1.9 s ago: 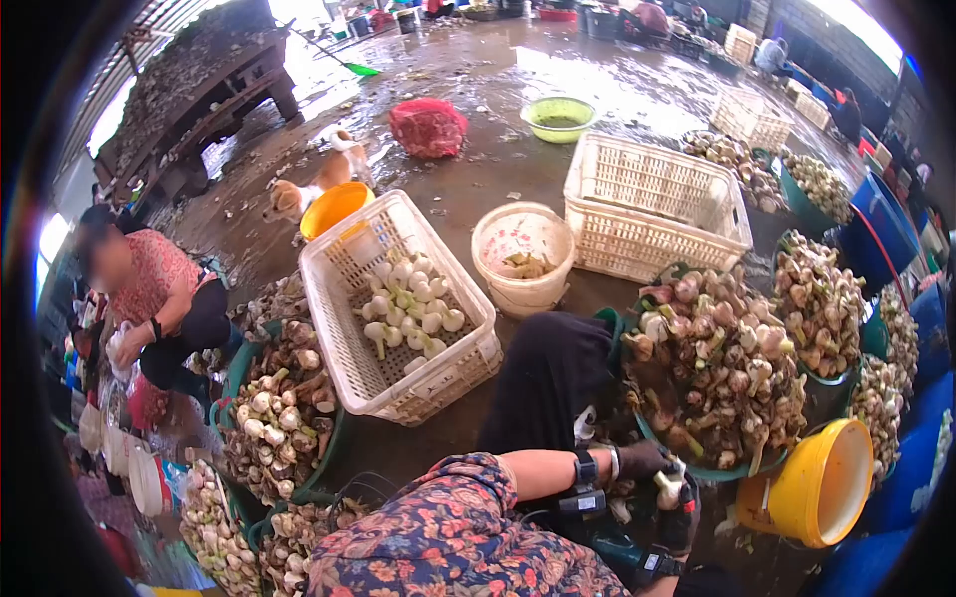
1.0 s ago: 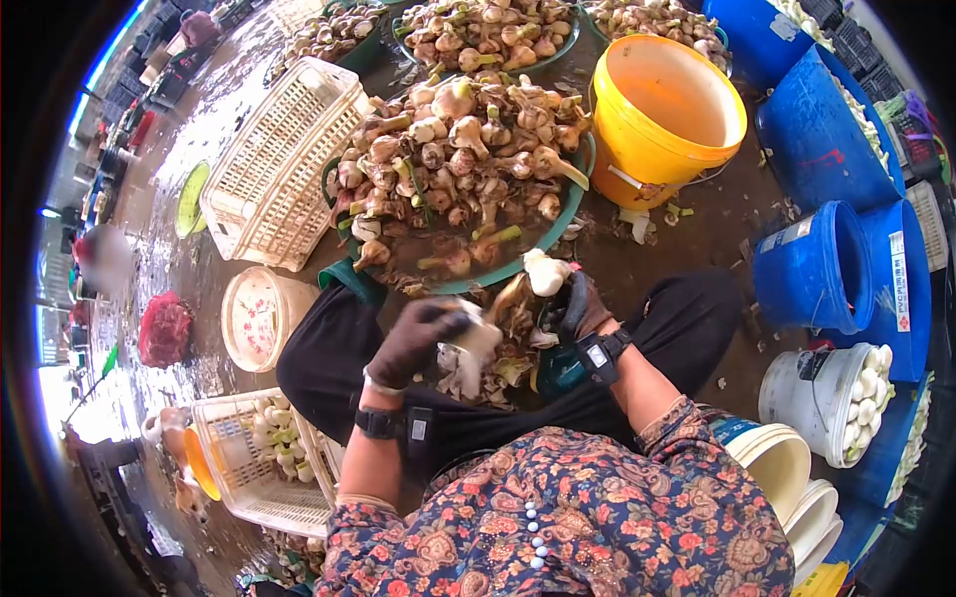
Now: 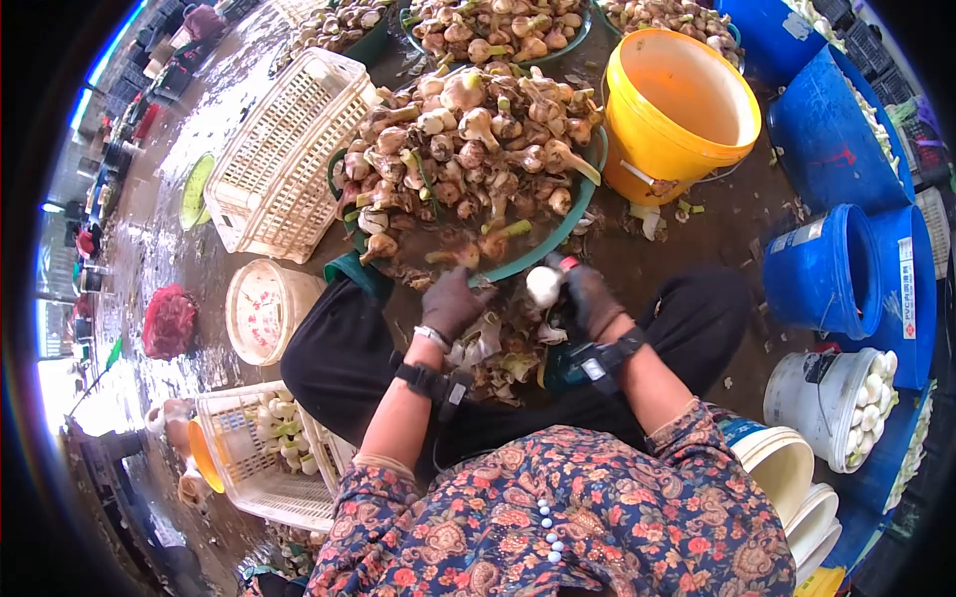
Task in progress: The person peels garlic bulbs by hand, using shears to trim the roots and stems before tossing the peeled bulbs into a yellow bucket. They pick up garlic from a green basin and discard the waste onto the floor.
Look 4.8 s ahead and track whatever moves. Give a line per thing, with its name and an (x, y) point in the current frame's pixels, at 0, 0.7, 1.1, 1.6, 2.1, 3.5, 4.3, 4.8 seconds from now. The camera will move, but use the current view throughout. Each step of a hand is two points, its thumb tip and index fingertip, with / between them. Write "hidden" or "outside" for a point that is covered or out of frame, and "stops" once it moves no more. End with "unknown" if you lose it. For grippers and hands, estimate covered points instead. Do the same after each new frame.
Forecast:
small cutter with red band: (568, 264) (527, 280) (525, 300) (551, 282) (539, 308) (583, 243) (558, 265) (540, 287)
garlic bulb: (465, 257) (501, 295) (508, 313) (520, 296) (511, 304) (699, 48) hidden hidden
garlic bulb: (494, 243) (494, 243) (494, 243) (494, 243) (494, 243) (502, 238) (519, 277) (531, 306)
left hand: (501, 292)/(474, 280) (507, 314)/(497, 263) (525, 327)/(509, 297) (524, 318)/(518, 286) (500, 296)/(503, 289) (519, 239)/(497, 230) (511, 281)/(515, 270) (511, 296)/(512, 291)
right hand: (555, 256)/(541, 263) (512, 273)/(514, 279) (516, 291)/(525, 300) (529, 278)/(514, 296) (521, 311)/(511, 287) (571, 226)/(559, 243) (545, 252)/(528, 271) (530, 277)/(522, 277)

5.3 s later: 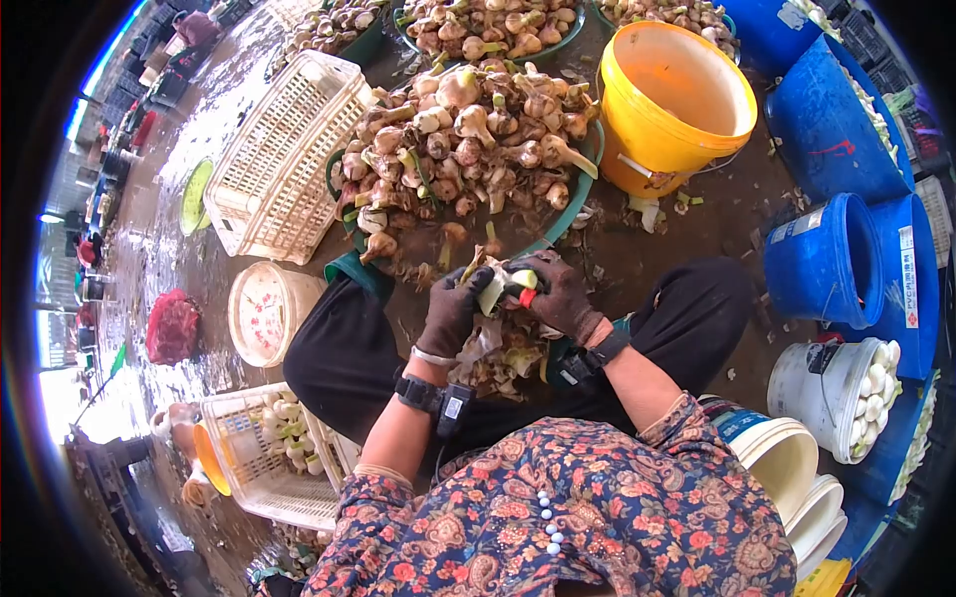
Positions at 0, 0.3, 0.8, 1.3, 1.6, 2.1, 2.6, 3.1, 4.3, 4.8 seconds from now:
small cutter with red band: (524, 296) (581, 247) (539, 277) (535, 281) (554, 264) (541, 282) (568, 256) (539, 276) hidden (533, 287)
garlic bulb: (505, 284) (551, 253) (510, 282) (499, 289) (505, 287) (511, 304) (537, 265) (522, 289) (579, 189) hidden
garlic bulb: (493, 245) (493, 245) (493, 245) (493, 245) (493, 245) (493, 245) (493, 245) (493, 245) (498, 244) (506, 283)
left hand: (489, 277)/(494, 270) (505, 356)/(501, 327) (524, 300)/(492, 254) (494, 306)/(497, 281) (501, 291)/(500, 272) (498, 281)/(513, 275) (517, 354)/(520, 337) (515, 294)/(509, 276) (512, 254)/(502, 245) (522, 301)/(506, 271)
right hand: (517, 294)/(510, 269) (566, 240)/(561, 243) (525, 266)/(527, 281) (519, 277)/(511, 279) (538, 254)/(519, 253) (519, 273)/(504, 263) (555, 244)/(549, 246) (523, 267)/(522, 260) (622, 198)/(590, 194) (522, 275)/(525, 274)

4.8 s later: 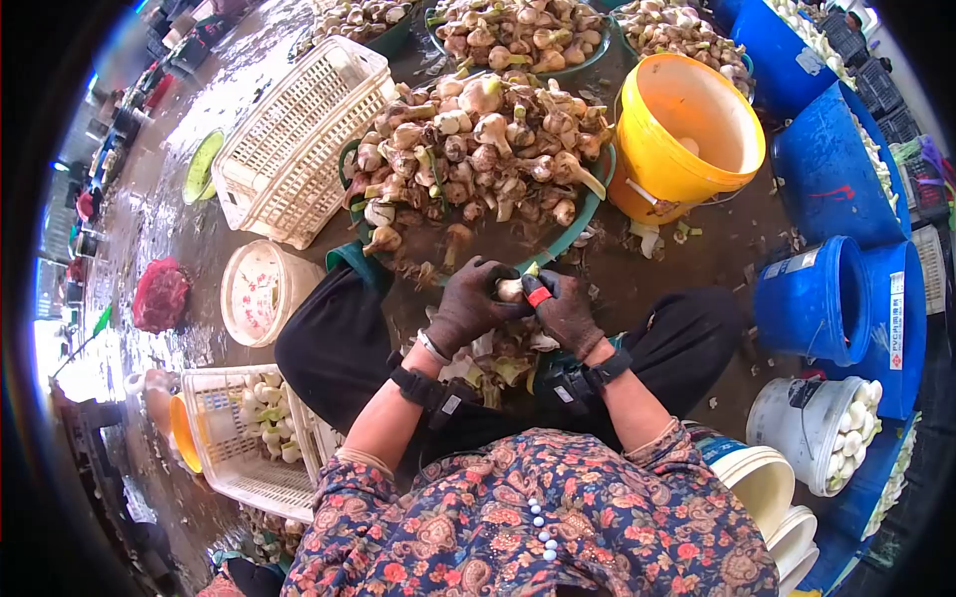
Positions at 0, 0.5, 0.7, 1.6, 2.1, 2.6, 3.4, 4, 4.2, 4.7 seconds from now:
small cutter with red band: (536, 296) (556, 290) (550, 294) (554, 288) (553, 282) (540, 285) (539, 291) (554, 286) (566, 278) (538, 296)
garlic bulb: (511, 288) (528, 296) (529, 305) (515, 295) (524, 288) hidden hidden hidden hidden hidden
garlic bulb: (459, 236) (459, 236) (459, 236) (459, 236) (459, 236) (459, 236) (506, 280) (501, 281) (534, 287) (516, 303)
left hand: (524, 308)/(512, 277) (520, 309)/(512, 268) (515, 307)/(515, 293) (487, 297)/(494, 291) (501, 316)/(493, 289) (422, 187)/(422, 187) (520, 301)/(510, 261) (516, 295)/(509, 272) (525, 303)/(506, 259) (497, 291)/(501, 284)
right hand: (527, 283)/(529, 283) (544, 286)/(523, 289) (537, 291)/(519, 303) (534, 288)/(524, 289) (534, 278)/(522, 280) (528, 272)/(521, 290) (524, 278)/(518, 287) (544, 278)/(527, 285) (546, 281)/(526, 277) (519, 292)/(511, 287)

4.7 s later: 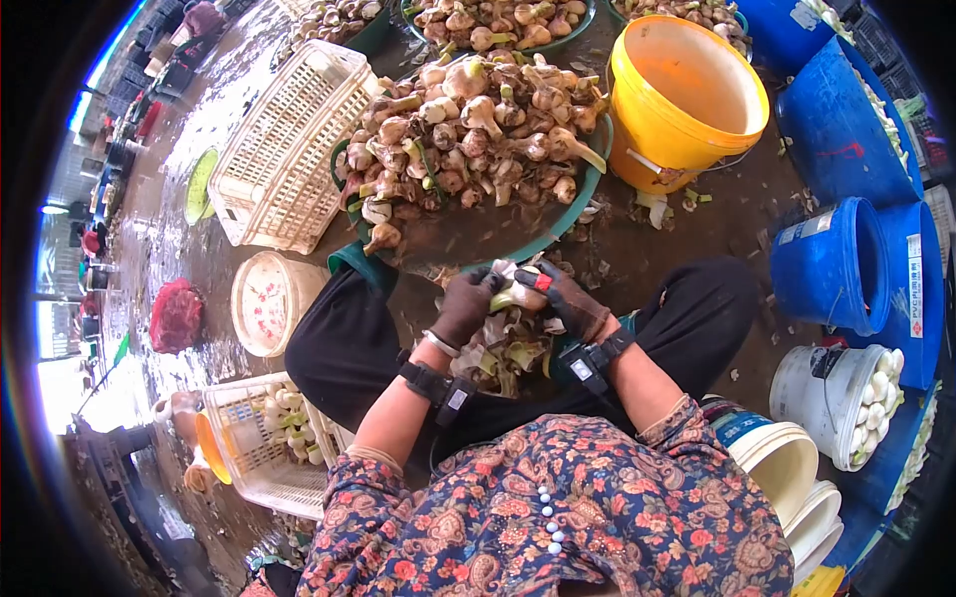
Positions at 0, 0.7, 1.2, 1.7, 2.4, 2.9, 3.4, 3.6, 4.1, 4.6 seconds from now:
small cutter with red band: (541, 282) (582, 254) (601, 236) (633, 217) (570, 260) (559, 271) (542, 297) (538, 308) (596, 244) (576, 260)
garlic bulb: (520, 290) (547, 263) (561, 252) (700, 79) hidden hidden hidden hidden hidden hidden
garlic bulb: hidden hidden hidden hidden (532, 266) (542, 287) (523, 280) (517, 278) (561, 255) (548, 260)
left hand: (499, 279)/(503, 271) (484, 308)/(499, 298) (499, 291)/(485, 283) (573, 194)/(552, 199) (544, 291)/(533, 252) (537, 294)/(534, 268) (513, 273)/(512, 267) (507, 286)/(499, 257) (517, 349)/(521, 338) (539, 296)/(538, 291)
right hand: (519, 280)/(512, 274) (570, 247)/(553, 252) (603, 227)/(586, 233) (632, 194)/(607, 214) (555, 250)/(549, 261) (539, 293)/(528, 263) (529, 309)/(519, 274) (522, 306)/(518, 262) (576, 236)/(550, 247) (567, 248)/(539, 261)

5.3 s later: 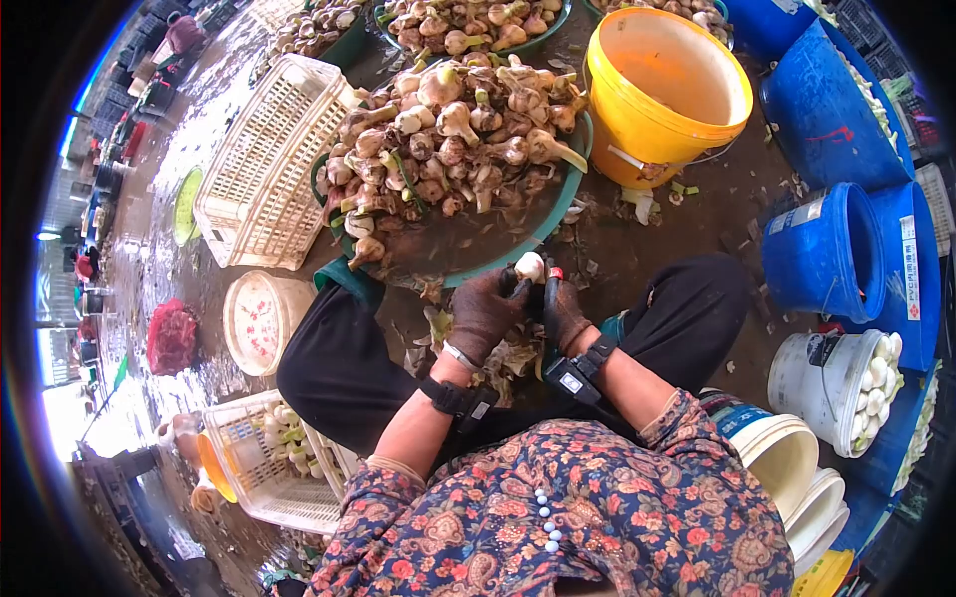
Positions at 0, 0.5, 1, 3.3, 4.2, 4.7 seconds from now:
small cutter with red band: (554, 275) (560, 271) (551, 276) (536, 275) (533, 297) (531, 302)
left hand: (527, 284)/(515, 278) (495, 284)/(481, 282) (488, 280)/(475, 283) (506, 304)/(515, 275) (523, 313)/(516, 277) (512, 335)/(505, 284)
right hand: (545, 259)/(528, 262) (551, 260)/(523, 279) (540, 262)/(520, 281) (536, 268)/(547, 253) (517, 278)/(509, 278) (514, 295)/(512, 292)

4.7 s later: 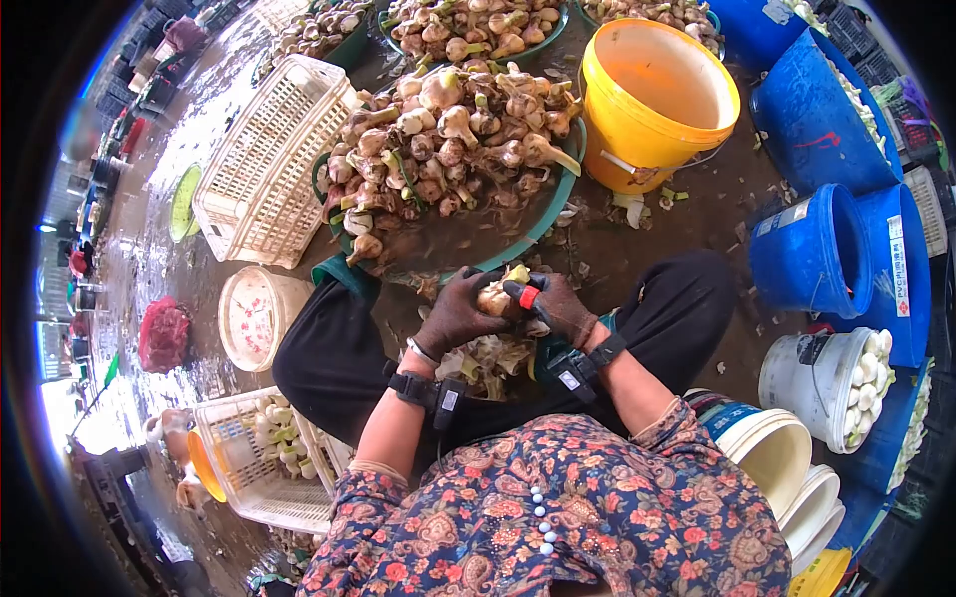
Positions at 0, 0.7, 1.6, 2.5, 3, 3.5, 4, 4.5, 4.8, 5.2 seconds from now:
small cutter with red band: (526, 296) (526, 289) (511, 307) (539, 274) (526, 291) (530, 293) (534, 298) (543, 319) (534, 316) (549, 305)
garlic bulb: (496, 297) (499, 293) (482, 280) (497, 259) (503, 255) (511, 259) (515, 264) (496, 305) (496, 293) (501, 279)
left hand: (508, 326)/(502, 277) (513, 309)/(499, 258) (461, 269)/(478, 272) (494, 252)/(497, 242) (498, 277)/(485, 253) (496, 271)/(487, 261) (505, 275)/(494, 272) (436, 264)/(427, 274) (497, 284)/(500, 272) (454, 271)/(459, 274)
right hand: (510, 287)/(507, 286) (519, 279)/(506, 287) (498, 300)/(496, 282) (520, 261)/(512, 273) (513, 279)/(512, 267) (517, 280)/(518, 272) (522, 285)/(521, 279) (525, 312)/(514, 305) (527, 311)/(519, 291) (531, 296)/(523, 279)

